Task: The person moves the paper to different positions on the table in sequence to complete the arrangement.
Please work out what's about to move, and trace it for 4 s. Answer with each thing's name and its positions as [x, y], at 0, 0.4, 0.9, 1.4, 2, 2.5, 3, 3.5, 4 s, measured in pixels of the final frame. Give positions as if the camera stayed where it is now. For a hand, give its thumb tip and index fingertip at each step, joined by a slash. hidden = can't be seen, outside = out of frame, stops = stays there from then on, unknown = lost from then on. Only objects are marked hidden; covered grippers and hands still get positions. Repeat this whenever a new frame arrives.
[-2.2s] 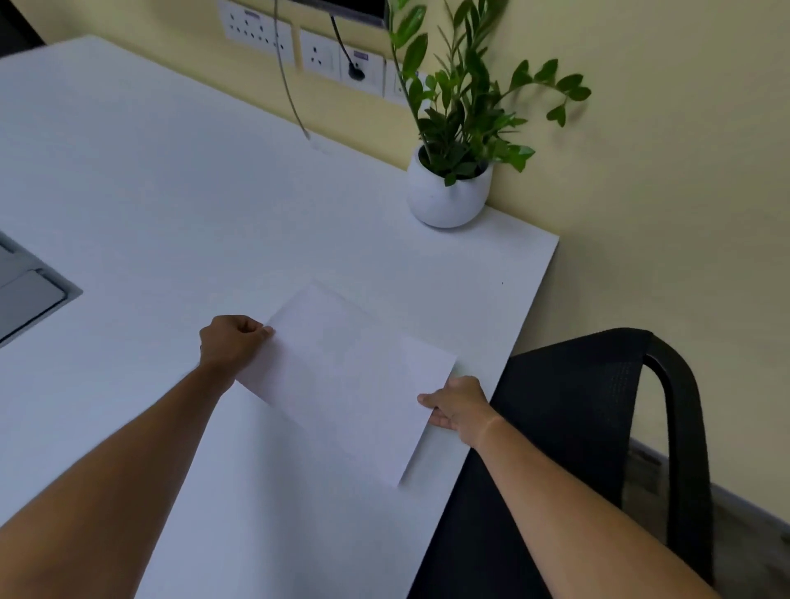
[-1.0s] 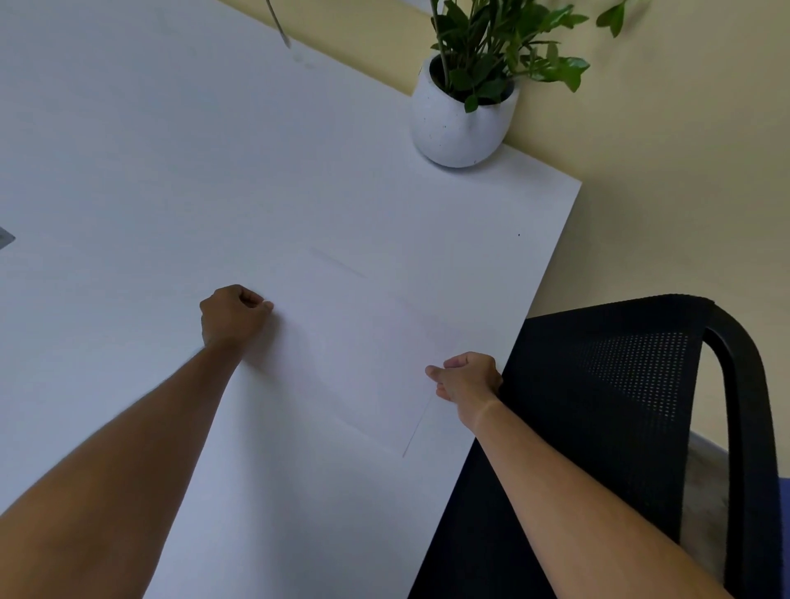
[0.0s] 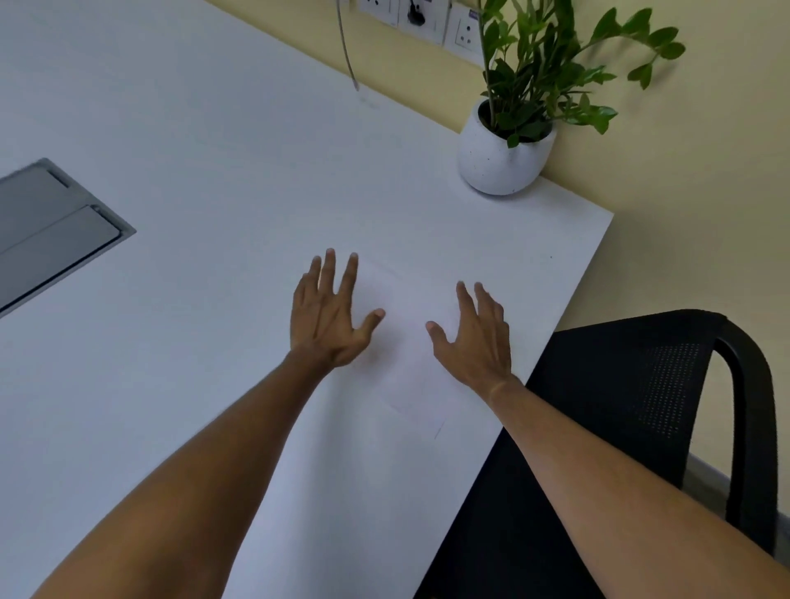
left hand: [378, 306]/[350, 257] [352, 290]/[301, 221] [250, 347]/[99, 254] unknown
right hand: [435, 323]/[465, 286] [378, 293]/[415, 221] [292, 346]/[316, 212] unknown

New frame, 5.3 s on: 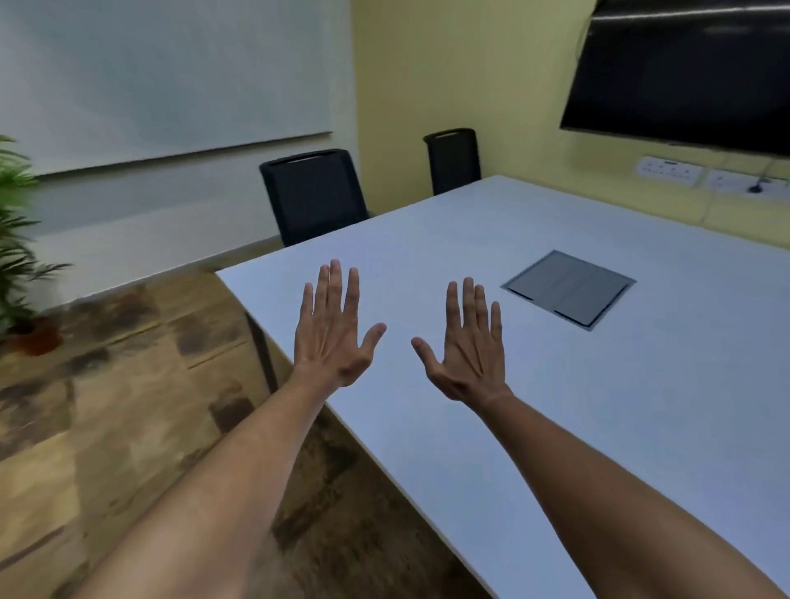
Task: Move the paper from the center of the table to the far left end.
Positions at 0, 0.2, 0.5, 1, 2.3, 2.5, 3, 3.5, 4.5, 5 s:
white paper sheet: hidden [455, 326] [455, 326] [455, 326] [482, 348] [482, 345] [480, 318] [466, 275] [288, 207] [186, 193]
left hand: [382, 322]/[349, 267] [399, 303]/[378, 255] [433, 294]/[422, 255] [458, 307]/[453, 280] [461, 321]/[459, 322] [460, 319]/[458, 320] [451, 300]/[450, 300] [437, 260]/[435, 262] [249, 202]/[249, 206] [145, 183]/[144, 185]
right hand: [418, 338]/[455, 286] [432, 317]/[471, 276] [459, 306]/[499, 279] [487, 317]/[526, 303] [492, 352]/[523, 360] [498, 348]/[525, 360] [512, 324]/[512, 330] [497, 285]/[495, 283] [327, 200]/[325, 204] [221, 183]/[222, 188]

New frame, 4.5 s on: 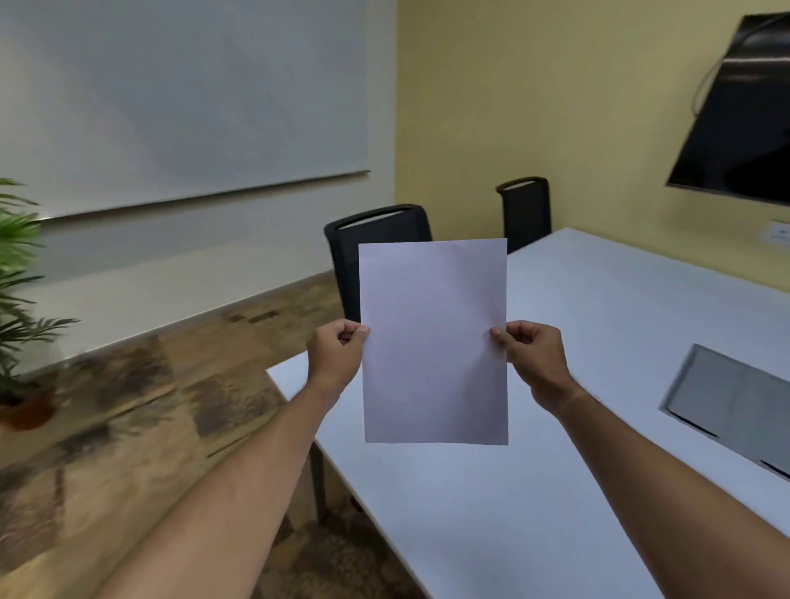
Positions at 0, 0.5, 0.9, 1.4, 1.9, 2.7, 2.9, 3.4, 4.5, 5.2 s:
white paper sheet: [434, 342] [254, 295] [246, 259] [271, 216] [305, 190] [396, 166] [424, 166] [493, 169] [574, 232] [571, 256]
left hand: [368, 329]/[372, 337] [199, 282]/[199, 287] [199, 252]/[199, 258] [241, 209]/[239, 211] [290, 180]/[288, 182] [388, 156]/[386, 159] [418, 156]/[417, 160] [497, 153]/[493, 158] [584, 219]/[583, 220] [585, 247]/[584, 248]
right hand: [497, 333]/[495, 339] [311, 283]/[311, 288] [290, 252]/[290, 257] [304, 215]/[301, 218] [332, 195]/[329, 197] [415, 171]/[413, 173] [441, 172]/[439, 174] [503, 175]/[500, 177] [577, 239]/[573, 239] [569, 261]/[565, 259]

